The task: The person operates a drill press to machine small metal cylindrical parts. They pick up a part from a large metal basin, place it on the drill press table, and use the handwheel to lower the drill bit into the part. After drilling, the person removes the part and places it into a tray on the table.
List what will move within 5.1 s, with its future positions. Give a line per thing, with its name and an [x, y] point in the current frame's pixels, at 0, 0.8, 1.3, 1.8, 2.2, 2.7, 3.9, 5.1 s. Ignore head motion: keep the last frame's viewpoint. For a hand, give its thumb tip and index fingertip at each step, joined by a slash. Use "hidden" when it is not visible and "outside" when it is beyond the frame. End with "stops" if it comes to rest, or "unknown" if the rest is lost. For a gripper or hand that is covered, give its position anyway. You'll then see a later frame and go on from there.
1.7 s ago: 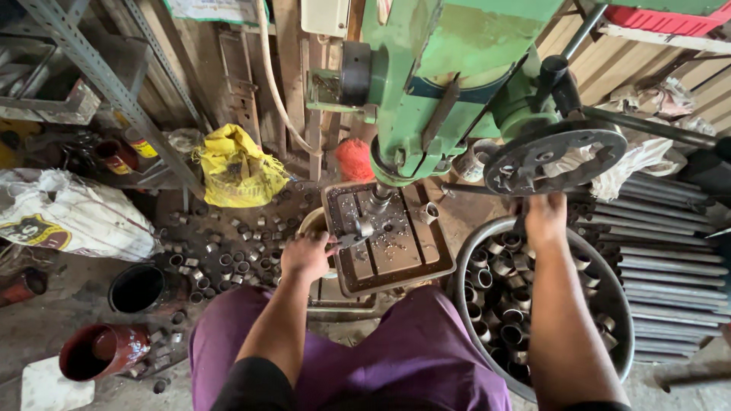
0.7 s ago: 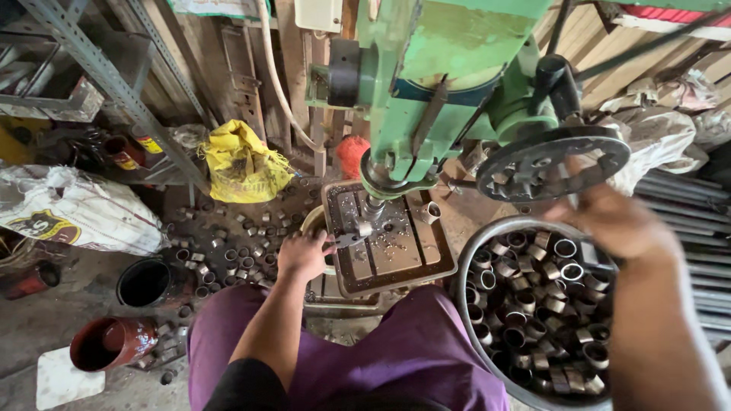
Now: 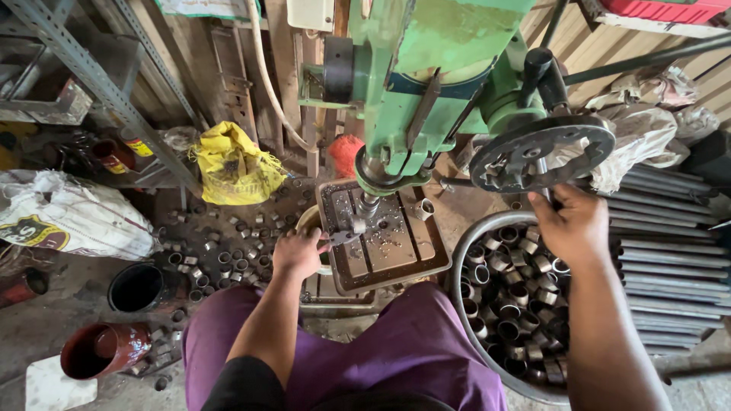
drill press feed handwheel with lever spokes: [541, 153] [538, 139] [536, 137] [536, 137] [536, 137] [536, 137] [536, 137] [538, 153]
metal pliers: [337, 239] [333, 230] [322, 236] [274, 243] [343, 251] [393, 270] [341, 251] [339, 241]
short metal sleeve: [356, 226] [354, 215] [342, 220] hidden hidden hidden hidden hidden
short metal sleeve: hidden hidden hidden hidden [505, 251] [440, 250] [361, 236] [358, 227]
left hand: [327, 247]/[317, 238] [324, 243]/[314, 230] [302, 253]/[304, 241] [273, 264]/[256, 244] [327, 265]/[334, 257] [355, 299]/[363, 291] [334, 258]/[323, 249] [331, 249]/[323, 238]
right hand: [533, 197]/[542, 202] [603, 220]/outside [557, 247]/[566, 239] [511, 258]/[510, 247] [526, 253]/[509, 243] [458, 260]/[434, 239] [508, 235]/[496, 225] [539, 205]/[531, 202]

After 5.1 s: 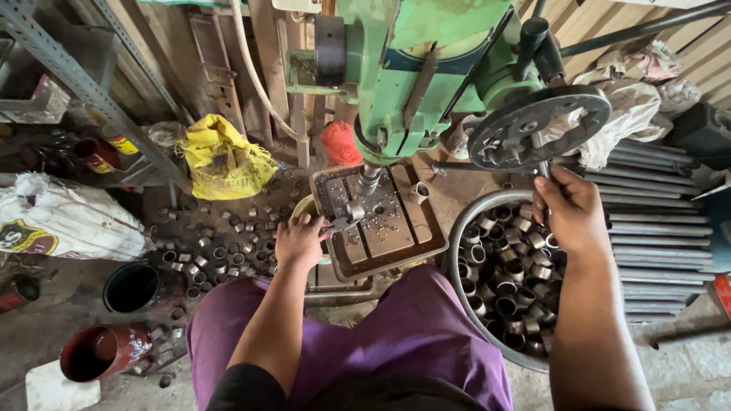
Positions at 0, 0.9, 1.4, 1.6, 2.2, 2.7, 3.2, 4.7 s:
drill press feed handwheel with lever spokes: [538, 128] [543, 125] [546, 125] [547, 124] [548, 124] [551, 123] [551, 128] [521, 125]
right hand: [538, 181]/[530, 178] [523, 178]/[523, 175] [520, 178]/[520, 172] [519, 177]/[519, 170] [517, 176]/[519, 166] [509, 167]/[507, 177] [607, 41]/[587, 23] [512, 161]/[520, 159]

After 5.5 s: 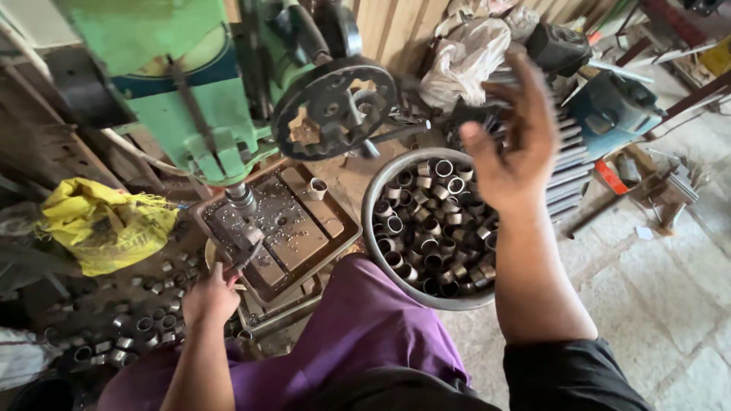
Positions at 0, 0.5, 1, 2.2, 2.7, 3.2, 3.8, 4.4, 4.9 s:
drill press feed handwheel with lever spokes: [335, 110] [335, 110] [335, 110] [335, 110] [335, 110] [335, 110] [356, 115] stops
metal pliers: [241, 260] [208, 277] [152, 292] [310, 265] [292, 273] [247, 261] stops
short metal sleeve: [252, 236] [217, 245] hidden hidden hidden hidden hidden hidden hidden
short metal sleeve: hidden hidden [399, 204] [323, 236] [314, 249] [263, 239] stops
left hand: [234, 276]/[223, 271] [200, 314]/[201, 296] [172, 316]/[162, 300] [304, 311]/[307, 291] [265, 310]/[262, 272] [240, 276]/[227, 269] stops
right hand: [466, 122]/[522, 57] [399, 211]/[398, 196] [387, 205]/[389, 196] [332, 242]/[327, 228] [335, 235]/[334, 218] [508, 117]/[486, 116] [420, 140]/[416, 136] [402, 148]/[402, 139] [394, 152]/[400, 166]

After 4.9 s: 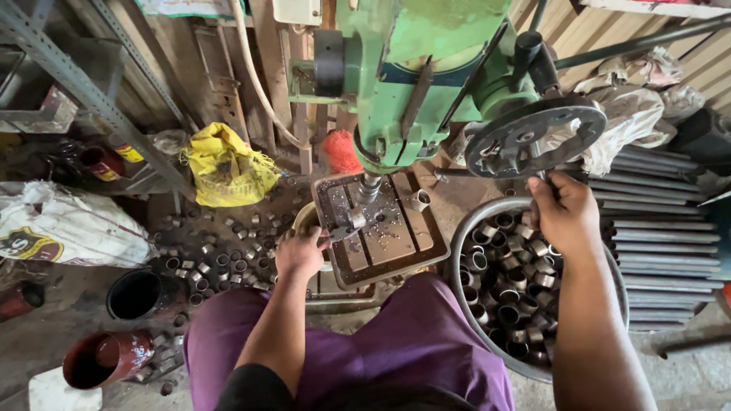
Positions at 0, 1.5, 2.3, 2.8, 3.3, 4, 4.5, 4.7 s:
metal pliers: [338, 233] [334, 233] [333, 236] [336, 234] [337, 233] [336, 235] [327, 228] [318, 227]
short metal sleeve: [356, 219] [352, 218] [352, 221] [354, 221] [354, 219] [353, 219] [346, 211] [337, 210]
left hand: [327, 244]/[319, 237] [323, 241]/[312, 237] [324, 245]/[312, 238] [324, 244]/[316, 235] [322, 244]/[317, 236] [326, 245]/[317, 239] [317, 254]/[309, 226] [300, 247]/[296, 237]
right hand: [531, 181]/[530, 196] [514, 174]/[513, 186] [539, 43]/[524, 6] [566, 160]/[557, 134] [533, 179]/[540, 156] [610, 184]/[649, 160] [637, 217]/outside [622, 243]/[687, 224]

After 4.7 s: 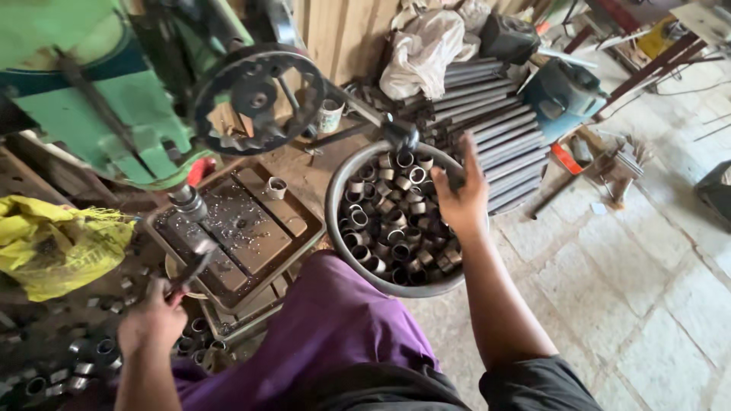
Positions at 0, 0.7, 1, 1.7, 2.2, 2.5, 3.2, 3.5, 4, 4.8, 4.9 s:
drill press feed handwheel with lever spokes: [258, 100] [258, 100] [258, 100] [258, 100] [258, 100] [258, 100] [258, 100] [276, 118] [285, 114] [296, 114] [294, 114]
metal pliers: [190, 273] [111, 318] [257, 302] [279, 282] [294, 281] [290, 282] [214, 274] stops
short metal sleeve: [204, 247] [112, 290] hidden hidden hidden hidden hidden hidden hidden hidden hidden
short metal sleeve: hidden [421, 241] [358, 232] [308, 248] [314, 244] [307, 251] [227, 249] stops
left hand: [178, 303]/[168, 294] [138, 344]/[127, 336] [241, 317]/[246, 305] [262, 310]/[274, 299] [285, 329]/[287, 298] [286, 325]/[286, 303] [207, 286]/[193, 283] stops
right hand: [437, 169]/[470, 135] [416, 243]/[422, 228] [370, 232]/[363, 213] [314, 234]/[310, 238] [330, 243]/[308, 232] [323, 253]/[298, 241] [431, 126]/[406, 123] [390, 112]/[387, 104] [368, 136]/[367, 137] [352, 144]/[355, 129] [343, 148]/[340, 144]

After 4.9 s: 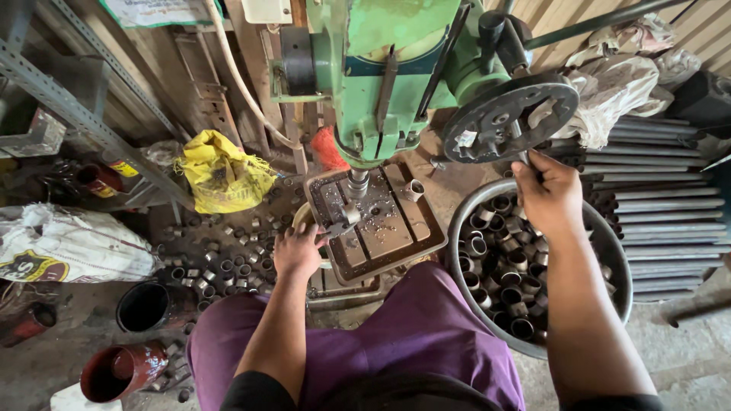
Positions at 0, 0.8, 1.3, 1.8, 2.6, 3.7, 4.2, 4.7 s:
drill press feed handwheel with lever spokes: [509, 120] [508, 117] [508, 117] [500, 117] [493, 117] [492, 117] [488, 117] [497, 115]
right hand: [513, 165]/[509, 159] [508, 163]/[513, 153] [503, 161]/[509, 155] [494, 163]/[490, 169] [517, 44]/outside [513, 160]/[529, 141] [492, 154]/[499, 142] [634, 175]/[602, 123]

